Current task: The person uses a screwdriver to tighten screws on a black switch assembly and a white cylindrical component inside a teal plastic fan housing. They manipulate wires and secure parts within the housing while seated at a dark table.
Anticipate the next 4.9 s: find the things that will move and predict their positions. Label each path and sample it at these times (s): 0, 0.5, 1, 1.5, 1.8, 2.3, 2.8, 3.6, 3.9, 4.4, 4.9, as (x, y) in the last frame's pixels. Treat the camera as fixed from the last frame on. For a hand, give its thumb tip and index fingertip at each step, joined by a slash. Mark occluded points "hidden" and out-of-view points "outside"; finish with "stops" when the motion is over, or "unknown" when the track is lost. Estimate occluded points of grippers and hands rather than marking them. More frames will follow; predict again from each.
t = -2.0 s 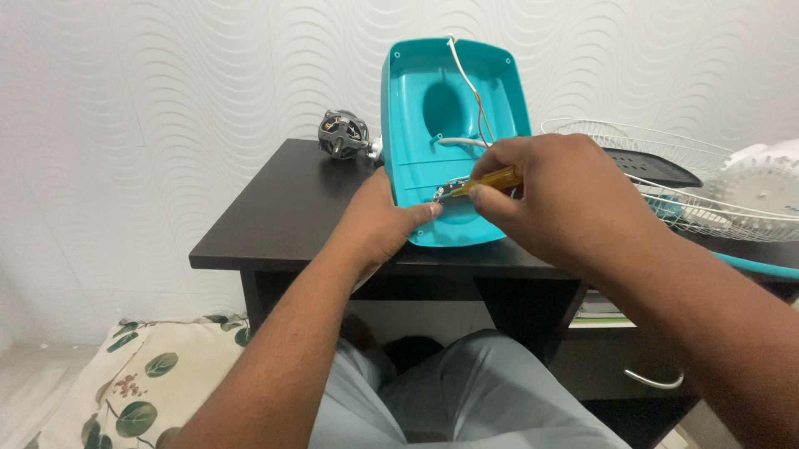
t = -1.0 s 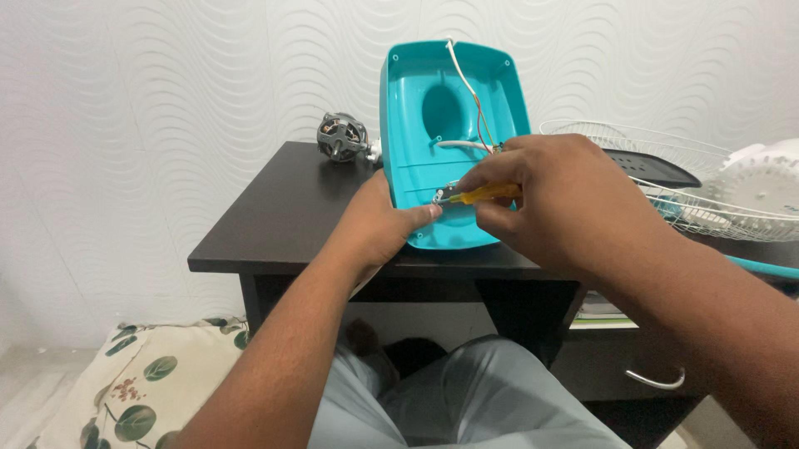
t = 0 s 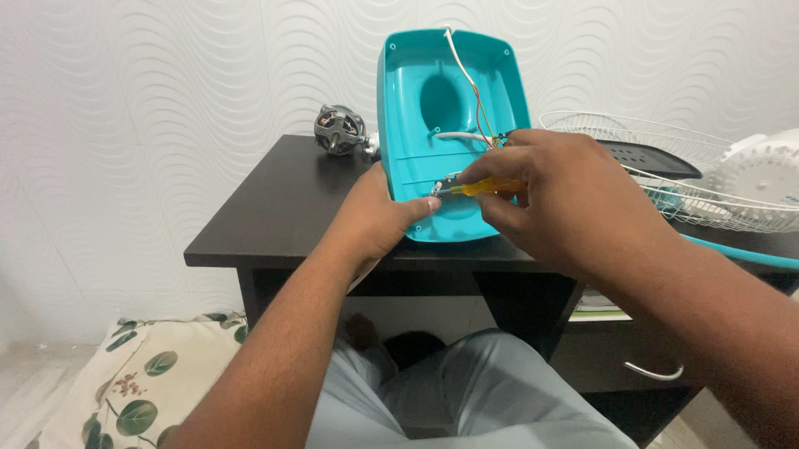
yellow-handled screwdriver: (482, 187) (480, 187) (480, 186) (463, 190) (485, 185) (495, 174) (489, 182) (486, 190) (485, 183) (488, 195) (516, 138)
left hand: (435, 207)/(425, 170) (436, 206)/(428, 171) (436, 209)/(422, 170) (435, 213)/(417, 170) (436, 213)/(421, 169) (434, 212)/(416, 165) (429, 204)/(420, 170) (429, 205)/(421, 174) (435, 207)/(421, 168) (429, 206)/(418, 171) (426, 210)/(374, 155)
right hand: (476, 207)/(468, 182) (474, 212)/(463, 185) (468, 204)/(469, 179) (479, 187)/(489, 184) (476, 205)/(484, 178) (468, 183)/(489, 185) (470, 191)/(477, 177) (474, 206)/(476, 185) (474, 192)/(475, 182) (471, 201)/(478, 193) (514, 171)/(498, 153)

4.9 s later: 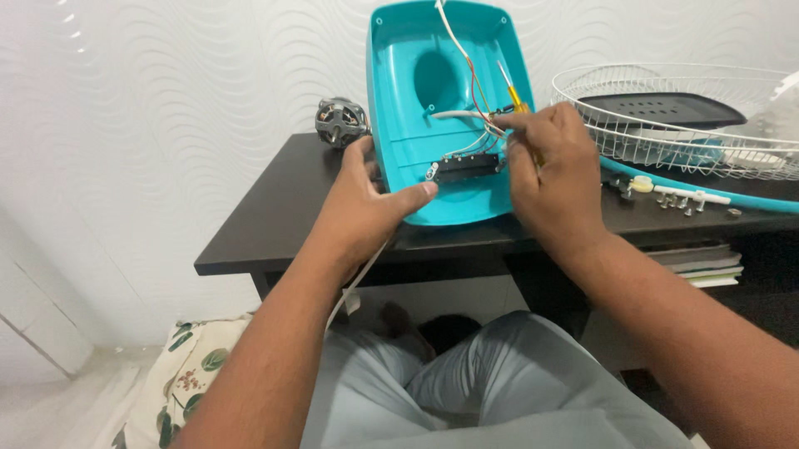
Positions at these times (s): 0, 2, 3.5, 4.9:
teal plastic fan housing: (449, 115) (460, 114) (441, 120) (433, 129)
yellow-handled screwdriver: (517, 102) (524, 110) (582, 107) (478, 73)
white cylindrical capacitor with wires: hidden hidden (510, 168) (443, 104)
right hand: (517, 139)/(499, 122) (510, 159)/(508, 133) (563, 139)/(547, 133) (433, 105)/(451, 104)

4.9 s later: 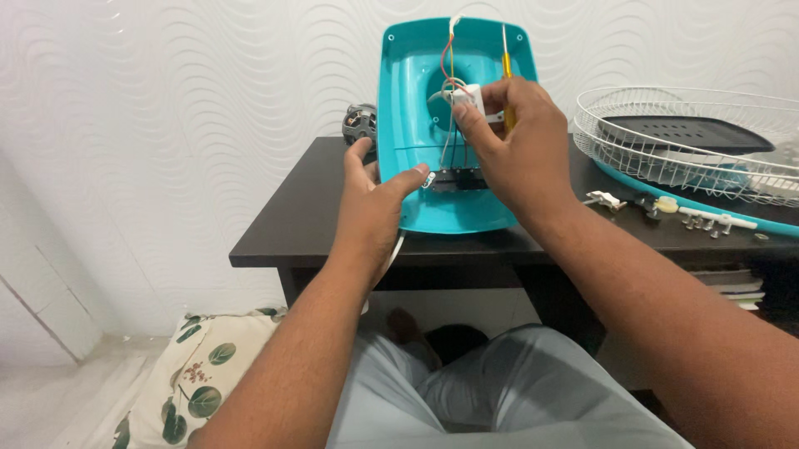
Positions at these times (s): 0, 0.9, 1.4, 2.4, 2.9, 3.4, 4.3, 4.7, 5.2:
teal plastic fan housing: (457, 127) (466, 118) (473, 113) (468, 117) (468, 112) (466, 112) (470, 111) (477, 122) (476, 116)
yellow-handled screwdriver: (507, 72) (522, 97) (527, 108) (546, 94) (547, 75) (529, 78) (565, 84) (541, 114) (502, 109)
white cylindrical capacitor with wires: (468, 102) (482, 130) (483, 122) (496, 125) (496, 101) (484, 95) (499, 101) (493, 124) (464, 102)
left hand: (421, 168)/(370, 138) (482, 105)/(481, 75) (471, 73)/(468, 40) (457, 100)/(476, 66) (476, 113)/(485, 73) (490, 123)/(479, 67) (477, 139)/(481, 91) (459, 115)/(479, 67) (448, 95)/(425, 45)
right hand: (459, 103)/(477, 103) (468, 148)/(491, 121) (474, 141)/(501, 123) (500, 119)/(511, 111) (491, 108)/(517, 77) (502, 92)/(502, 67) (517, 104)/(528, 70) (498, 140)/(508, 129) (461, 120)/(474, 115)

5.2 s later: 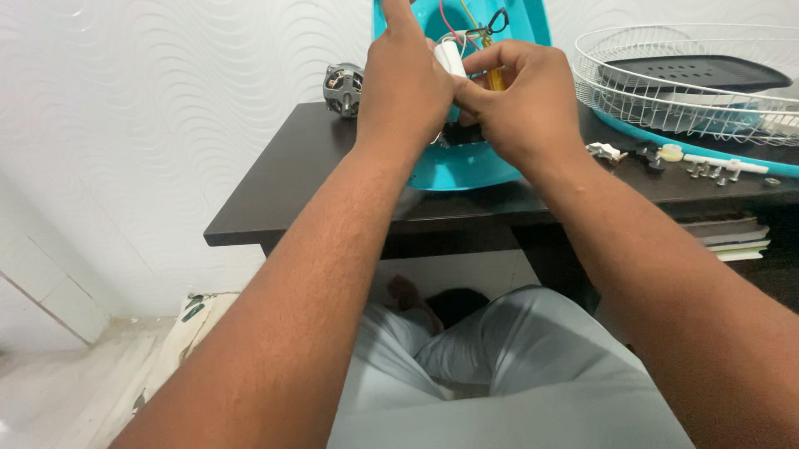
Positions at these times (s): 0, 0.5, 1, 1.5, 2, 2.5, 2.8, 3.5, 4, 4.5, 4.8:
yellow-handled screwdriver: (492, 65) (506, 60) (512, 70) (511, 32) (539, 40) (530, 47) (531, 45) (549, 46) (533, 67) (533, 61) (534, 40)
white cylindrical capacitor with wires: (451, 60) (457, 46) (457, 67) (451, 55) (461, 55) (467, 86) (472, 81) (489, 73) (489, 52) (466, 52) (460, 53)
left hand: (434, 54)/outside (441, 79)/(426, 26) (431, 74)/(447, 48) (429, 76)/(438, 51) (448, 76)/(451, 65) (446, 86)/(448, 73) (445, 87)/(447, 73) (470, 55)/(472, 59) (474, 83)/(475, 65) (457, 49)/(440, 43) (458, 52)/(436, 51)
right hand: (447, 80)/(462, 73) (453, 58)/(476, 72) (475, 84)/(478, 80) (457, 86)/(469, 43) (464, 70)/(508, 40) (502, 75)/(496, 42) (491, 79)/(487, 63) (491, 62)/(511, 26) (508, 29)/(506, 33) (486, 51)/(484, 69) (468, 71)/(479, 57)

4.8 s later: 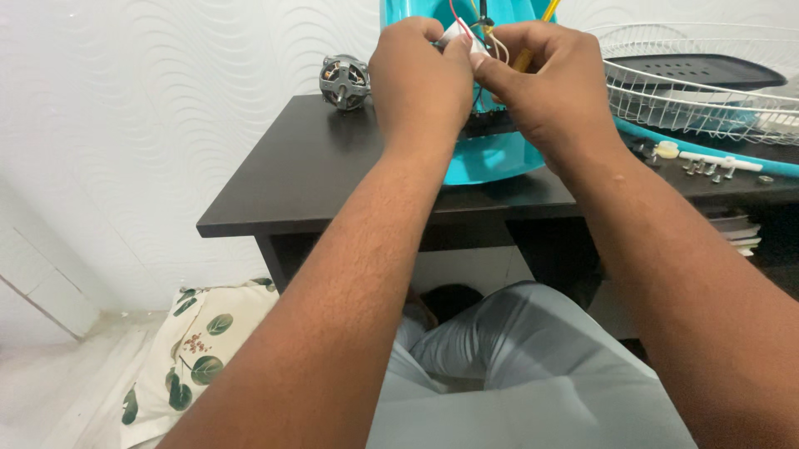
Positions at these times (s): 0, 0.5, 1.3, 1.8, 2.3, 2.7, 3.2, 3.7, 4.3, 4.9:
yellow-handled screwdriver: (539, 30) (548, 21) (551, 34) (536, 35) (530, 52) (503, 52) (485, 84) (495, 67) (511, 63) (509, 65)
white cylindrical capacitor with wires: (463, 42) (478, 32) (483, 45) (479, 48) (470, 60) (452, 84) (461, 60) (460, 58) (467, 49) (465, 50)
left hand: (461, 41)/(439, 40) (431, 13)/(430, 17) (413, 96)/(425, 58) (454, 65)/(456, 11) (465, 86)/(464, 40) (444, 98)/(447, 64) (435, 87)/(453, 54) (446, 82)/(433, 35) (403, 105)/(414, 49) (439, 56)/(444, 56)
right hand: (472, 60)/(483, 47) (473, 42)/(476, 45) (486, 53)/(486, 49) (481, 71)/(486, 35) (488, 81)/(486, 36) (465, 82)/(458, 68) (460, 55)/(453, 74) (466, 59)/(466, 69) (468, 47)/(469, 56) (466, 53)/(470, 59)

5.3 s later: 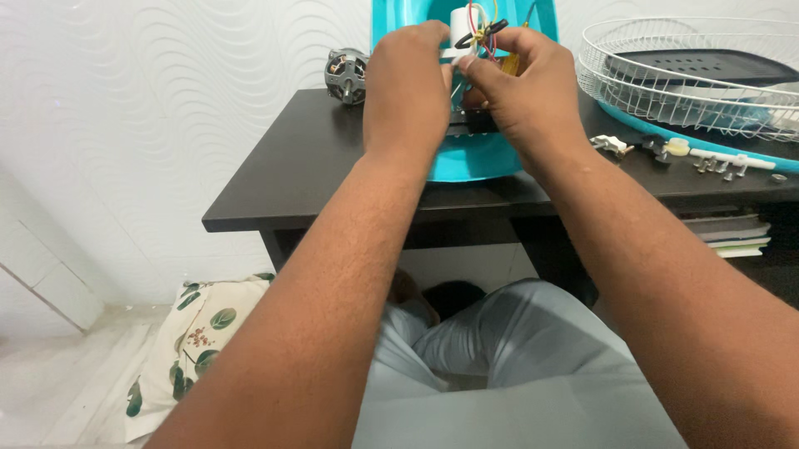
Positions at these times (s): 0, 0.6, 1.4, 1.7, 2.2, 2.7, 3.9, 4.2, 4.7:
yellow-handled screwdriver: (514, 55) (520, 64) (533, 62) (563, 66) (658, 138) (654, 149) outside outside outside
white cylindrical capacitor with wires: (464, 31) (465, 39) (468, 37) (471, 40) (463, 43) (465, 46) stops
left hand: (449, 60)/(442, 31) (445, 63)/(437, 43) (446, 62)/(439, 45) (450, 63)/(441, 48) stops
right hand: (462, 65)/(473, 52) (467, 62)/(482, 49) (478, 61)/(494, 44) (500, 97)/(517, 79) (595, 167)/(599, 157) (599, 184)/(598, 172) (729, 186)/(744, 185) (725, 186)/(744, 187) (737, 172)/(753, 176)

